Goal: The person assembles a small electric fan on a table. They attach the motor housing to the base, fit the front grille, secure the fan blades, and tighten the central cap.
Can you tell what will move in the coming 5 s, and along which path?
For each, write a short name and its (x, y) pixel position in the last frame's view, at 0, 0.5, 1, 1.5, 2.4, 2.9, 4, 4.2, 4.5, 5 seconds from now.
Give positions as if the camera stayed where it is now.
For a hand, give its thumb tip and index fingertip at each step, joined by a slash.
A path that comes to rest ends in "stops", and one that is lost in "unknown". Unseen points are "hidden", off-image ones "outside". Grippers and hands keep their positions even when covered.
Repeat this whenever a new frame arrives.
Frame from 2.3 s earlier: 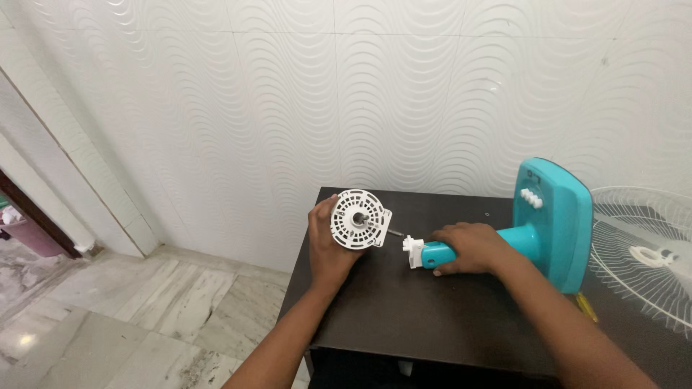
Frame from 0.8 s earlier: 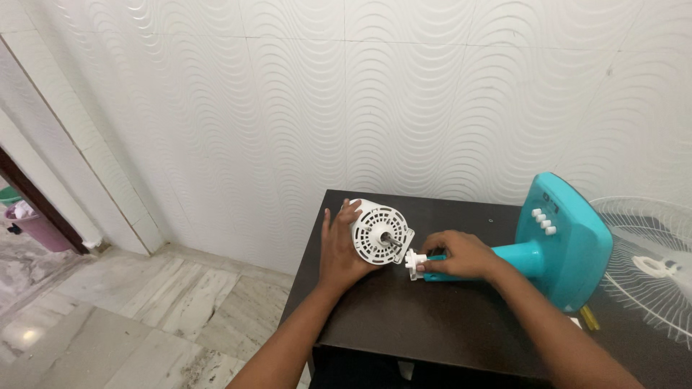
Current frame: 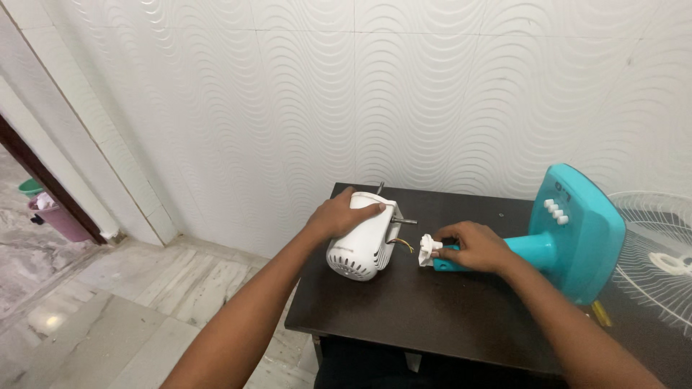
white fan motor housing: (362, 238) (360, 248) (362, 246) (364, 245) (374, 248) (374, 250) (382, 222) (386, 217) (400, 215) (396, 214)
teal fan base with neck: (557, 240) (546, 236) (555, 237) (549, 231) (537, 232) (522, 238) (541, 223) (541, 217) stops
left hand: (382, 209)/(356, 197) (382, 216)/(347, 207) (380, 210)/(349, 209) (382, 208)/(351, 210) (385, 206)/(358, 212) (364, 212)/(345, 211) (394, 222)/(357, 157) (395, 226)/(364, 165) (405, 243)/(388, 205) (408, 242)/(379, 189)
right hand: (434, 256)/(436, 240) (428, 249)/(430, 240) (431, 225)/(431, 225) (426, 222)/(427, 223) (413, 224)/(420, 230) (526, 202)/(537, 193) (560, 258)/(587, 229) (534, 262)/(582, 224) (536, 258)/(589, 223) (531, 256)/(577, 225)

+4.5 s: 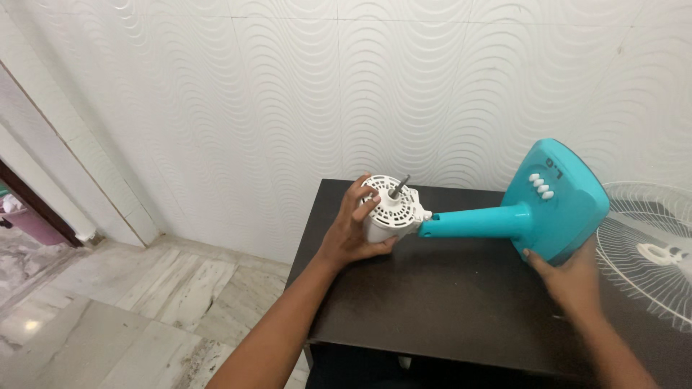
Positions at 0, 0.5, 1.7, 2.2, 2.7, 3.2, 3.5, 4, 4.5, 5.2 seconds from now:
teal fan base with neck: (536, 211) (535, 207) (540, 201) (536, 200) (539, 202) (539, 202) (539, 202) (539, 202) (539, 202) (548, 237)
white wing screw: (569, 315) (569, 315) (569, 315) (569, 315) (567, 307) (515, 288) (463, 262) (462, 260) hidden hidden
left hand: (396, 240)/(378, 201) (398, 238)/(369, 185) (398, 225)/(360, 174) (399, 226)/(364, 177) (399, 228)/(364, 179) (400, 230)/(365, 180) (401, 229)/(366, 180) (402, 230)/(367, 181) (403, 234)/(368, 184) (392, 245)/(368, 201)
right hand: (525, 251)/(576, 216) (521, 249)/(565, 217) (520, 244)/(558, 220) (538, 264)/(555, 247) (564, 311)/(573, 303) (512, 294)/(516, 280) (462, 268)/(461, 251) (460, 262)/(459, 256) (588, 174)/(639, 167) (561, 309)/(590, 310)

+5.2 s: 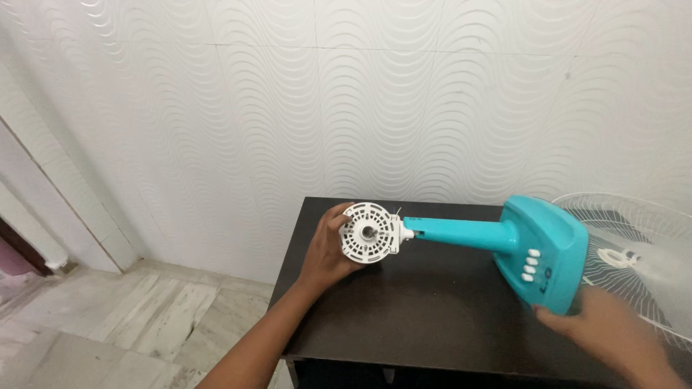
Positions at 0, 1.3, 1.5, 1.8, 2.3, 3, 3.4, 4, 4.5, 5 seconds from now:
white fan motor housing: (368, 232) (354, 245) stops
teal fan base with neck: (523, 244) (512, 233) (515, 225) (509, 216) stops
white wing screw: hidden (458, 270) (427, 224) (409, 217) (404, 219) stops
left hand: (377, 257)/(352, 216) (410, 251)/(397, 222) (410, 247)/(397, 213) stops
right hand: (539, 313)/(566, 312) (463, 274)/(446, 253) (433, 228)/(424, 212) (422, 219)/(413, 208) (423, 224)/(401, 210) (421, 226)/(419, 206) (432, 230)/(415, 211) (437, 235)/(432, 235) (436, 235)/(423, 215) (422, 249)/(412, 249)

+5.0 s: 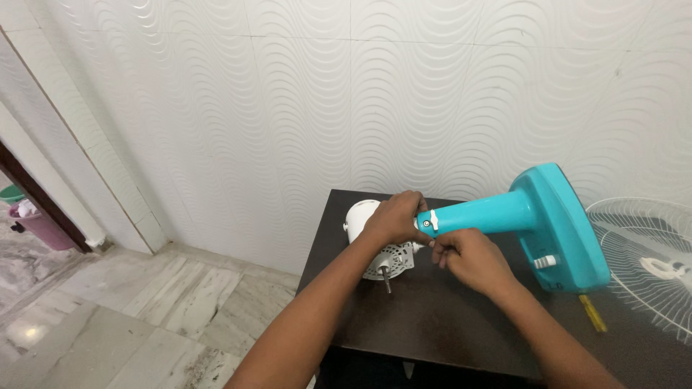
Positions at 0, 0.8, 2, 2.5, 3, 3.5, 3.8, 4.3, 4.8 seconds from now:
teal fan base with neck: (537, 220) (538, 221) (539, 221) (539, 221) (539, 221) (538, 217) (538, 218) (519, 217) (527, 221)
left hand: (430, 249)/(421, 213) (432, 249)/(420, 213) (428, 246)/(419, 213) (430, 247)/(419, 214) (432, 248)/(419, 213) (431, 247)/(418, 213) (430, 246)/(418, 212) (430, 249)/(415, 223) (408, 282)/(407, 241)
right hand: (447, 249)/(436, 249) (446, 240)/(424, 222) (428, 234)/(436, 230) (430, 225)/(444, 228) (433, 216)/(447, 219) (428, 217)/(432, 213) (430, 227)/(431, 224) (531, 216)/(563, 185) (547, 255)/(585, 243)

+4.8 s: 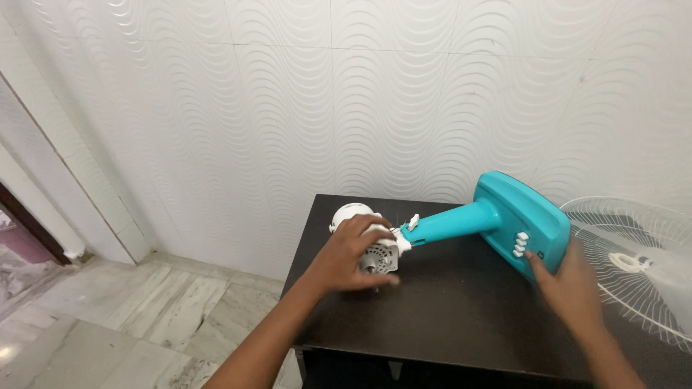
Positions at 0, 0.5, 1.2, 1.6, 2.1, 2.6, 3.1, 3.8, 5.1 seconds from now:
teal fan base with neck: (505, 221) (510, 231) (524, 229) stops
translucent fan blades: (668, 263) (668, 263) (668, 263) (668, 263) (668, 263) (668, 263) (668, 263) outside (466, 290)
left hand: (392, 284)/(389, 244) (381, 273)/(387, 268) (375, 200)/(376, 203) (382, 205)/(377, 201) (378, 190)/(373, 180) (457, 244)/(461, 222) (511, 322)/(521, 303) (504, 312)/(511, 294) (427, 327)/(434, 295)
right hand: (525, 253)/(559, 240) (526, 248)/(570, 210) (536, 194)/(556, 166) (532, 203)/(548, 172) (545, 191)/(575, 167) (680, 324)/outside outside (671, 282)/outside (520, 339)/(516, 308)

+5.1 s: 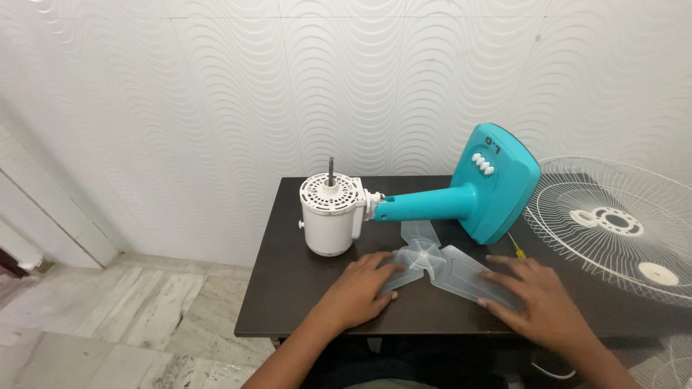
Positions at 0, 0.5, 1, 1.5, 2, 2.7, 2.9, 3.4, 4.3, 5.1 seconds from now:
round white blade cap: (657, 273) (654, 266) (497, 258) (483, 255) (483, 255) (483, 255) (483, 255) (483, 255) (483, 255) hidden
white plastic locking ring: (584, 218) (584, 218) (584, 218) (584, 218) (584, 218) (576, 225) (520, 285) (517, 288) (517, 288) hidden
white wire fan grille: (616, 221) (616, 221) (616, 221) (616, 221) (619, 239) (628, 233) (628, 233) (628, 233) (399, 107) (337, 182)
left hand: (398, 298)/(404, 267) (429, 291)/(421, 240) (399, 273)/(412, 255) (425, 281)/(426, 248) (437, 287)/(439, 256) (431, 282)/(435, 254) (433, 284)/(437, 256) (428, 282)/(431, 256) (313, 195)/(228, 141) (272, 240)/(247, 213)
right hand: (488, 301)/(484, 272) (629, 272)/(636, 263) (494, 273)/(497, 256) (524, 267)/(542, 253) (601, 275)/(613, 284) (563, 240)/(578, 239) (520, 309)/(516, 287) (591, 299)/(607, 282) (469, 227)/(448, 198) (407, 272)/(392, 252)

